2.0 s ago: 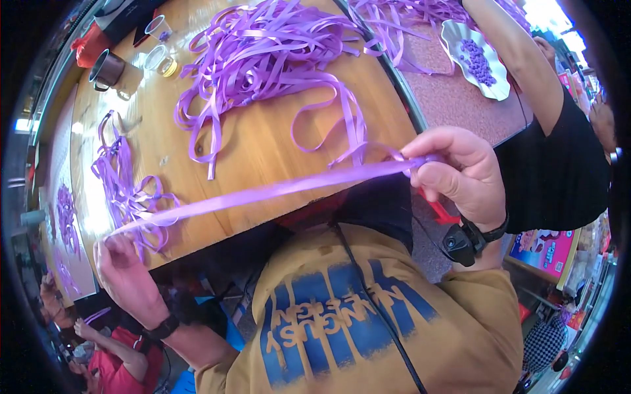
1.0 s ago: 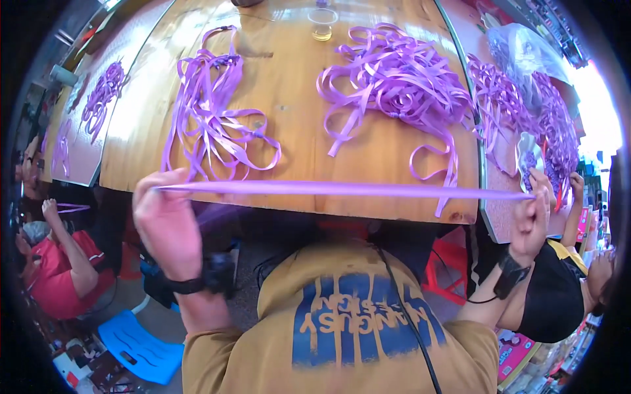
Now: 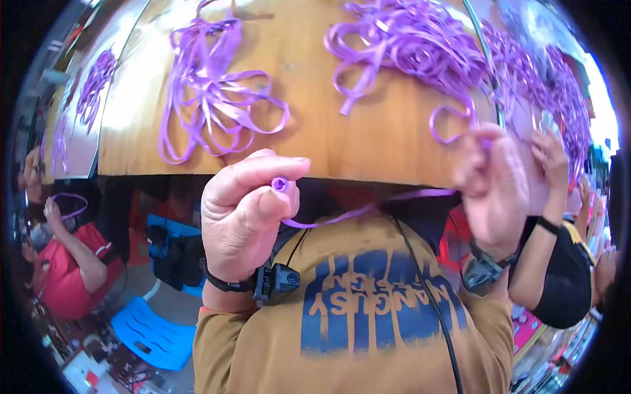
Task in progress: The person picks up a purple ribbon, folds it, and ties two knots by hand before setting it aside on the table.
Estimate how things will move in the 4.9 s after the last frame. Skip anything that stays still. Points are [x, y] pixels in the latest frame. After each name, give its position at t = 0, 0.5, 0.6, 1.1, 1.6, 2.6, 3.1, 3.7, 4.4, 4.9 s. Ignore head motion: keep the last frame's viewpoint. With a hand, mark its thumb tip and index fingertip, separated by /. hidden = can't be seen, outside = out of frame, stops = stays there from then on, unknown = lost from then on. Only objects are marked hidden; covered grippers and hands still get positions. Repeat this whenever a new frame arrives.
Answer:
purple ribbon with clasp ends: [367, 209] [372, 206] [372, 200] [403, 166] [428, 167] [441, 190] [442, 190] [434, 190] [413, 199] [413, 196]
left hand: [277, 203]/[296, 158] [313, 190]/[335, 169] [268, 179]/[289, 173] [123, 196]/[122, 182] [125, 184]/[125, 167] [424, 197]/[425, 180] [423, 199]/[431, 179] [415, 196]/[421, 180] [394, 198]/[408, 188] [397, 196]/[412, 187]
right hand: [506, 147]/[481, 131] [416, 188]/[392, 171] [433, 173]/[410, 162] [559, 159]/[560, 146] [554, 164]/[552, 150] [456, 196]/[449, 182] [457, 197]/[450, 182] [448, 200]/[441, 188] [423, 210]/[418, 196] [419, 200]/[417, 196]

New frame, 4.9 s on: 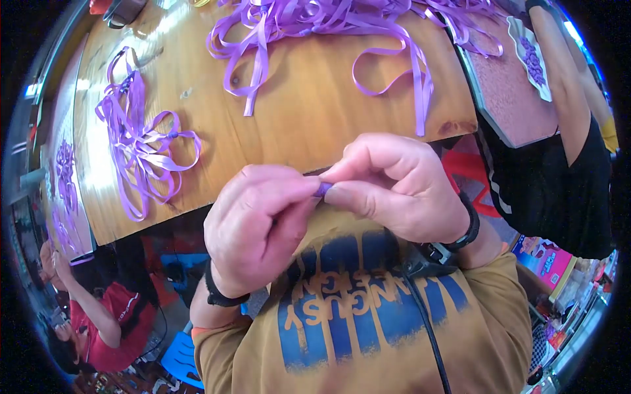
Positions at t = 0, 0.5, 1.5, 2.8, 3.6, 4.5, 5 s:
purple ribbon with clasp ends: [323, 189] [321, 197] [328, 243] [285, 202] [271, 233] [177, 123] [166, 108]
left hand: [308, 194]/[312, 182] [303, 196]/[310, 181] [321, 233]/[327, 228] [340, 187]/[338, 161] [323, 207]/[318, 169] [174, 157]/[172, 128] [244, 108]/[231, 107]
right hand: [332, 193]/[331, 186] [332, 202]/[328, 189] [340, 244]/[365, 227] [355, 152]/[345, 187] [336, 174]/[316, 214] [419, 165]/[403, 152] [412, 177]/[398, 170]

